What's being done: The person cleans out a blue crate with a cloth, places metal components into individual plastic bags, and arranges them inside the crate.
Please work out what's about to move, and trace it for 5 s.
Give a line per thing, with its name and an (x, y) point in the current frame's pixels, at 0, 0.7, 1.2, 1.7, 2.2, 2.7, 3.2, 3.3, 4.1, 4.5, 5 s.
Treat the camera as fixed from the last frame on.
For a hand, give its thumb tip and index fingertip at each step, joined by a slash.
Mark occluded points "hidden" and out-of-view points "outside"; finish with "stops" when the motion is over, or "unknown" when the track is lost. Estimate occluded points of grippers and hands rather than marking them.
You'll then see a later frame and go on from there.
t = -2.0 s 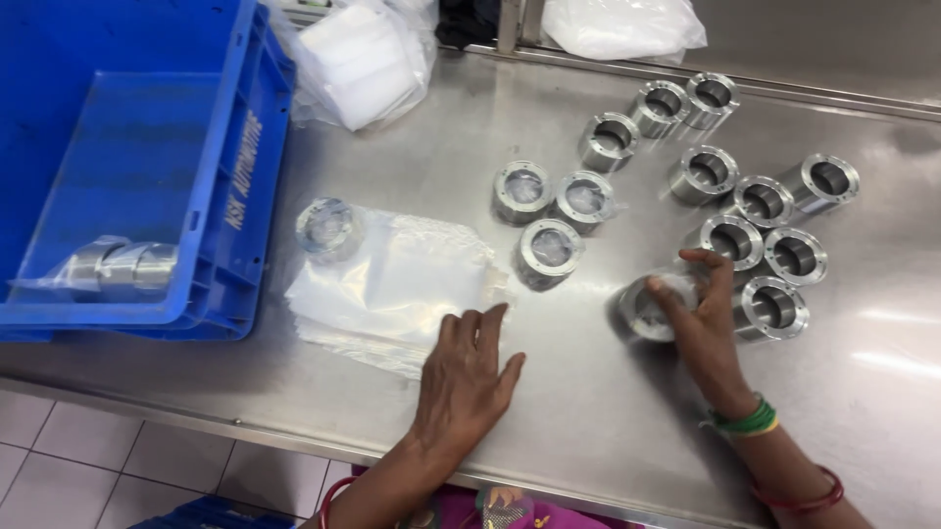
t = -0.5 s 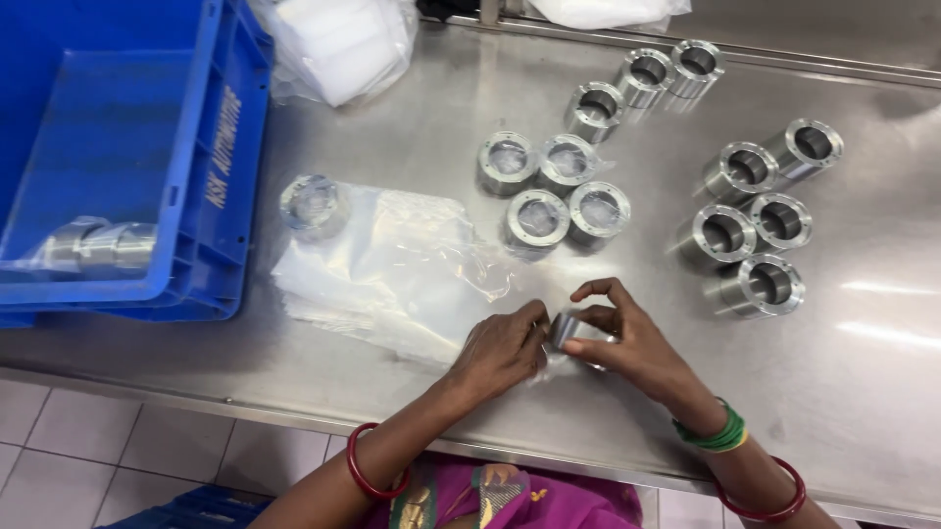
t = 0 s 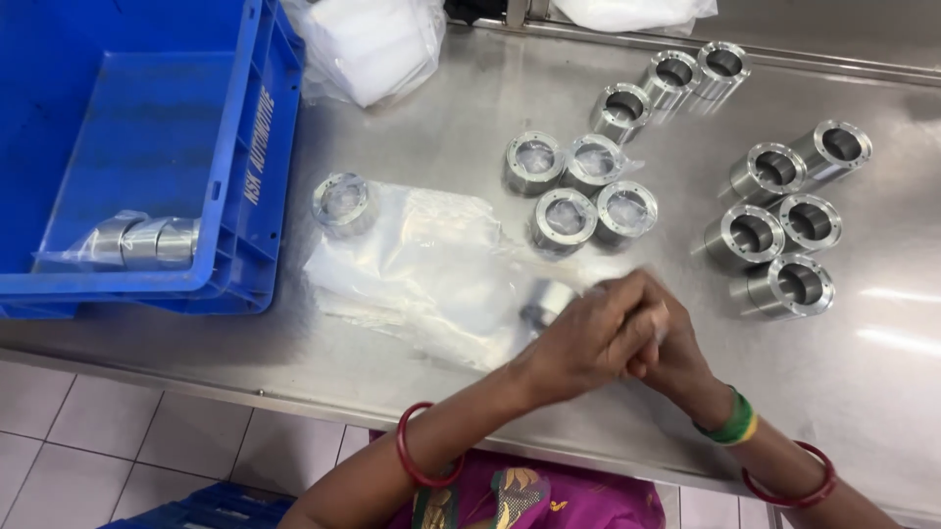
steel ring: (548, 306) (632, 295) (692, 211) (653, 164) stops
steel ring: (747, 237) (747, 237) (740, 230) (734, 225) (656, 313) (548, 286) (608, 301) (616, 296) (674, 260) (689, 228) (689, 228)
steel ring: (795, 288) (795, 288) (795, 288) (795, 288) (795, 288) (795, 288) (795, 288) (795, 288) (795, 288) (734, 281) (615, 331)
clear plastic bag: hidden hidden (536, 316) (547, 303) (556, 317) (532, 290) (615, 339) (612, 334) hidden hidden hidden
clear plastic bag: hidden hidden hidden hidden hidden hidden hidden hidden (539, 306) (564, 311) (546, 330)
left hand: (653, 315)/(646, 309) (648, 342)/(607, 312) (598, 380)/(582, 369) (572, 354)/(566, 355) (587, 340)/(585, 341) (646, 311)/(639, 302) (585, 326)/(582, 289) (581, 319)/(583, 290) (571, 362)/(573, 343) (608, 363)/(592, 355) (567, 341)/(554, 346)
right hand: (611, 333)/(616, 317) (612, 339)/(643, 275) (718, 174)/(726, 181) (678, 236)/(709, 212) (638, 345)/(627, 282) (589, 340)/(610, 318) (611, 347)/(608, 338) (617, 349)/(603, 330) (689, 246)/(710, 219) (683, 302)/(732, 259) (593, 333)/(609, 290)

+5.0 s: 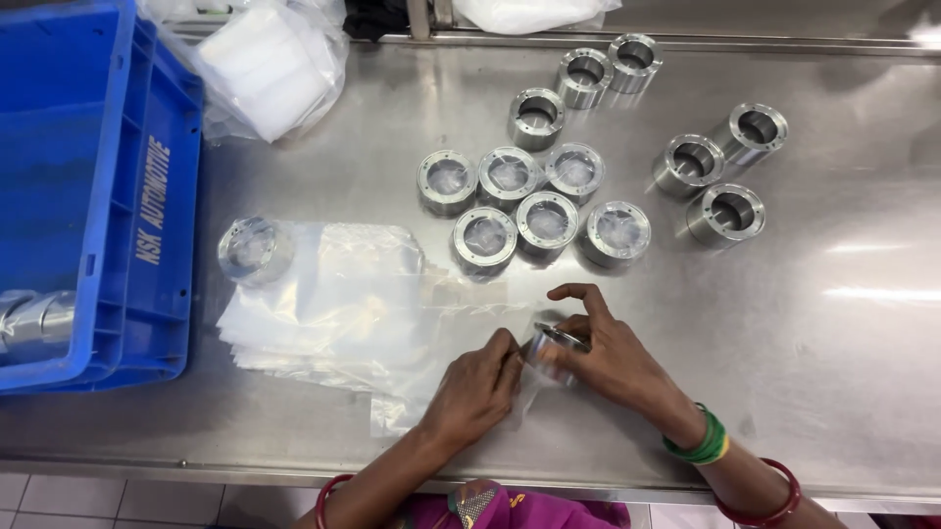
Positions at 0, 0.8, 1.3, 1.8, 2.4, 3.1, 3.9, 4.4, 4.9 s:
steel ring: (556, 350) (444, 341) (544, 316) (578, 316) (538, 294) stops
steel ring: (728, 215) (728, 215) (728, 215) (728, 215) (723, 202) (548, 394) (548, 377) (596, 374) (631, 330)
clear plastic bag: (500, 345) (469, 304) (554, 354) hidden hidden hidden hidden hidden hidden
left hand: (521, 355)/(510, 361) (565, 296)/(547, 299) (537, 353)/(524, 306) (574, 398)/(560, 332) (507, 388)/(509, 392) (520, 369)/(511, 379) (545, 405)/(531, 350) (600, 400)/(569, 374) (437, 359)/(418, 320)
right hand: (545, 345)/(558, 295) (519, 366)/(538, 292) (562, 349)/(554, 342) (561, 329)/(590, 268) (681, 203)/(724, 168) (542, 402)/(562, 337) (583, 394)/(577, 380) (577, 408)/(606, 338) (629, 308)/(634, 284)

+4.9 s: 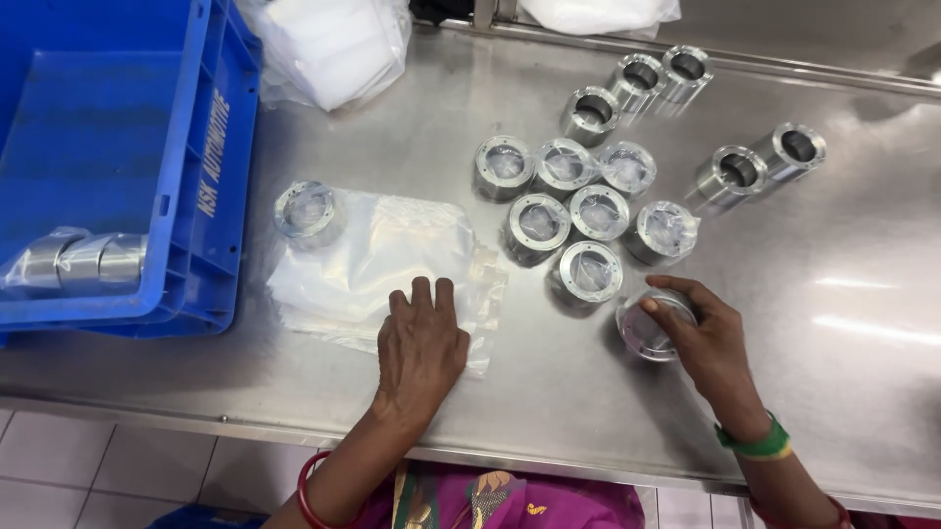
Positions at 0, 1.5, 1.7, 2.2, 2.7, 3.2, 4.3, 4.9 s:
steel ring: (587, 275) (587, 275) (587, 275) (587, 275) (587, 275) (586, 279) (557, 264) (571, 350)
steel ring: (654, 323) (647, 291) (647, 291) (647, 291) (647, 291) (647, 291) (615, 327) (593, 350)
steel ring: (732, 173) (573, 373) (532, 337) (565, 359) (634, 359) (665, 282) (647, 323) (614, 352)
steel ring: (537, 226) (537, 226) (537, 226) (537, 226) (537, 226) (537, 226) (531, 259) (552, 348)
left hand: (456, 336)/(441, 296) (537, 355)/(528, 356) (555, 355)/(541, 356) (542, 390)/(546, 322) (632, 380)/(598, 355) (585, 322)/(591, 261) (543, 303)/(545, 233) (564, 354)/(586, 297)
right hand: (649, 305)/(654, 283) (570, 370)/(586, 339) (563, 359)/(581, 325) (595, 381)/(595, 372) (612, 375)/(647, 335) (657, 270)/(652, 245) (615, 361)/(604, 304) (609, 386)/(610, 305)

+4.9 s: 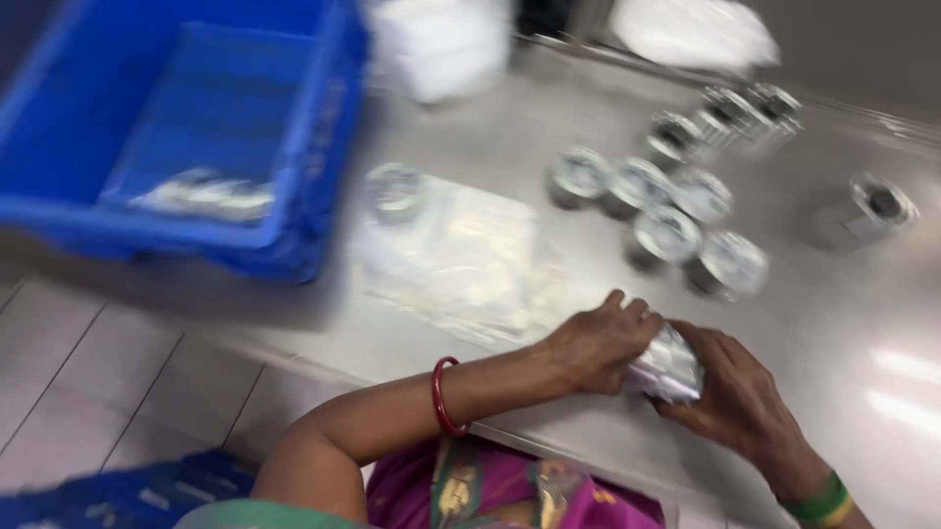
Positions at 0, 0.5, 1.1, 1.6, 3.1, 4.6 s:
steel ring: (665, 237) (665, 237) (665, 237) (665, 237) (657, 286) (443, 135)
steel ring: (728, 264) hidden hidden hidden (696, 290) (457, 141)
steel ring: (641, 357) (236, 118) (123, 187) hidden hidden (123, 206)
steel ring: (660, 363) (199, 119) (118, 184) hidden hidden (146, 208)
steel ring: (679, 369) (234, 116) (145, 192) hidden hidden (190, 211)
steel ring: (623, 351) (193, 119) (89, 181) hidden hidden (75, 200)
steel ring: (579, 176) (579, 176) (579, 176) (579, 176) (620, 195) (393, 126)
steel ring: (638, 187) (638, 187) (638, 187) (638, 187) (645, 177) (417, 130)
left hand: (618, 367)/(649, 316) (192, 121)/(220, 48) (96, 195)/(121, 159) (109, 164)/(91, 175) (647, 210)/(662, 148) (395, 140)/(424, 73)
right hand: (660, 407)/(674, 327) (267, 172)/(234, 55) (118, 221)/(136, 161) (156, 233)/(131, 226) (657, 310)/(649, 267) (445, 184)/(439, 80)

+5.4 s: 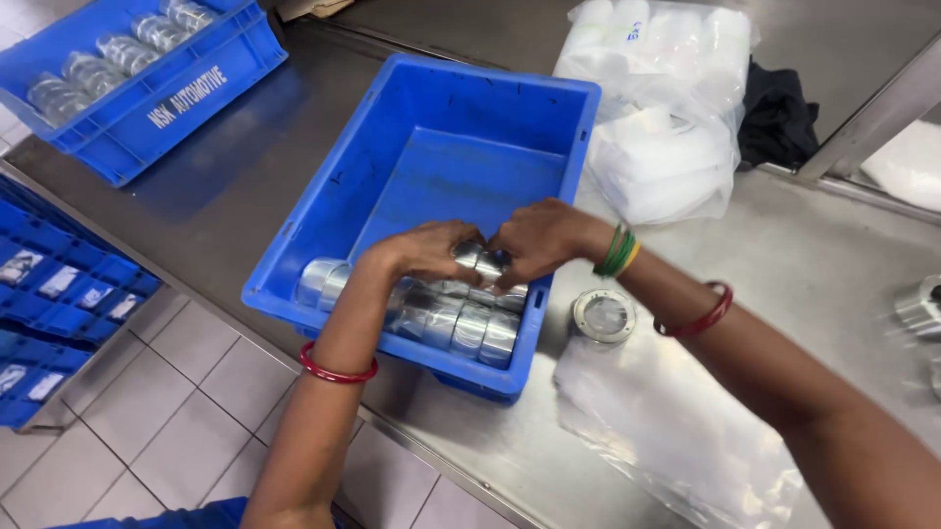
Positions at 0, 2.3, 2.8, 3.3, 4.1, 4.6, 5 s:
right hand: (489, 285)/(504, 260) outside outside outside/(918, 528) outside outside outside

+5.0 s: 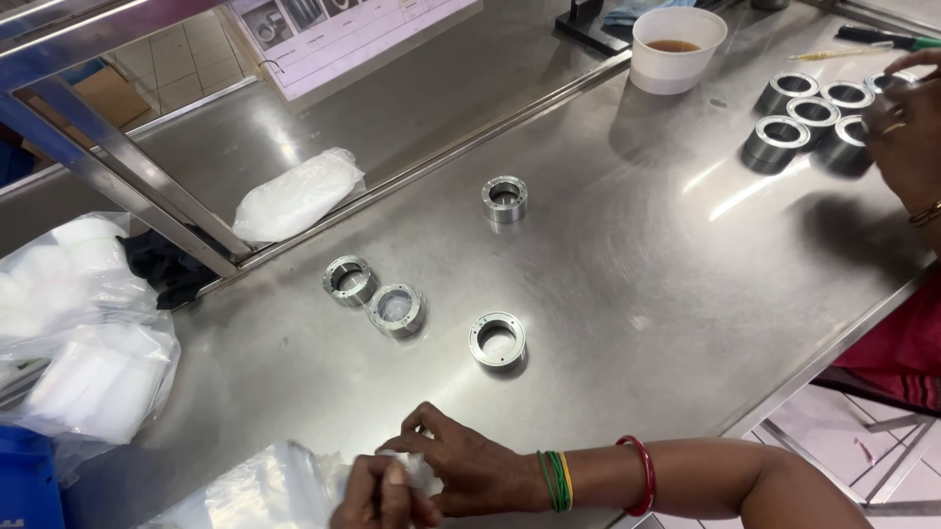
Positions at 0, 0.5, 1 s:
steel ring: (385, 482) (412, 472) (405, 443)
left hand: (386, 466)/(398, 474) (416, 499)/(393, 459) (412, 457)/(388, 434)
right hand: (416, 521)/(385, 445) (425, 466)/(429, 462) (445, 445)/(420, 443)

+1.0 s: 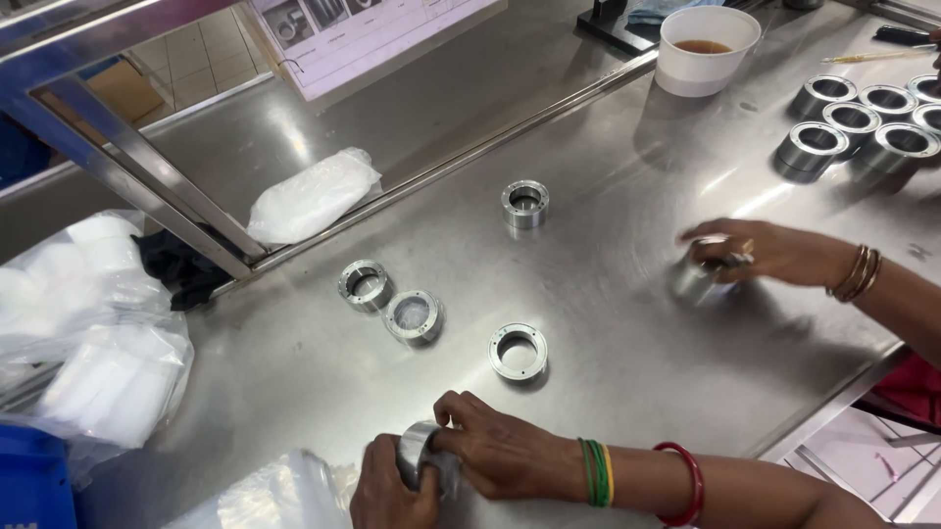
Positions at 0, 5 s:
steel ring: (422, 453) (450, 487)
right hand: (464, 457)/(438, 453) (429, 504)/(425, 487)

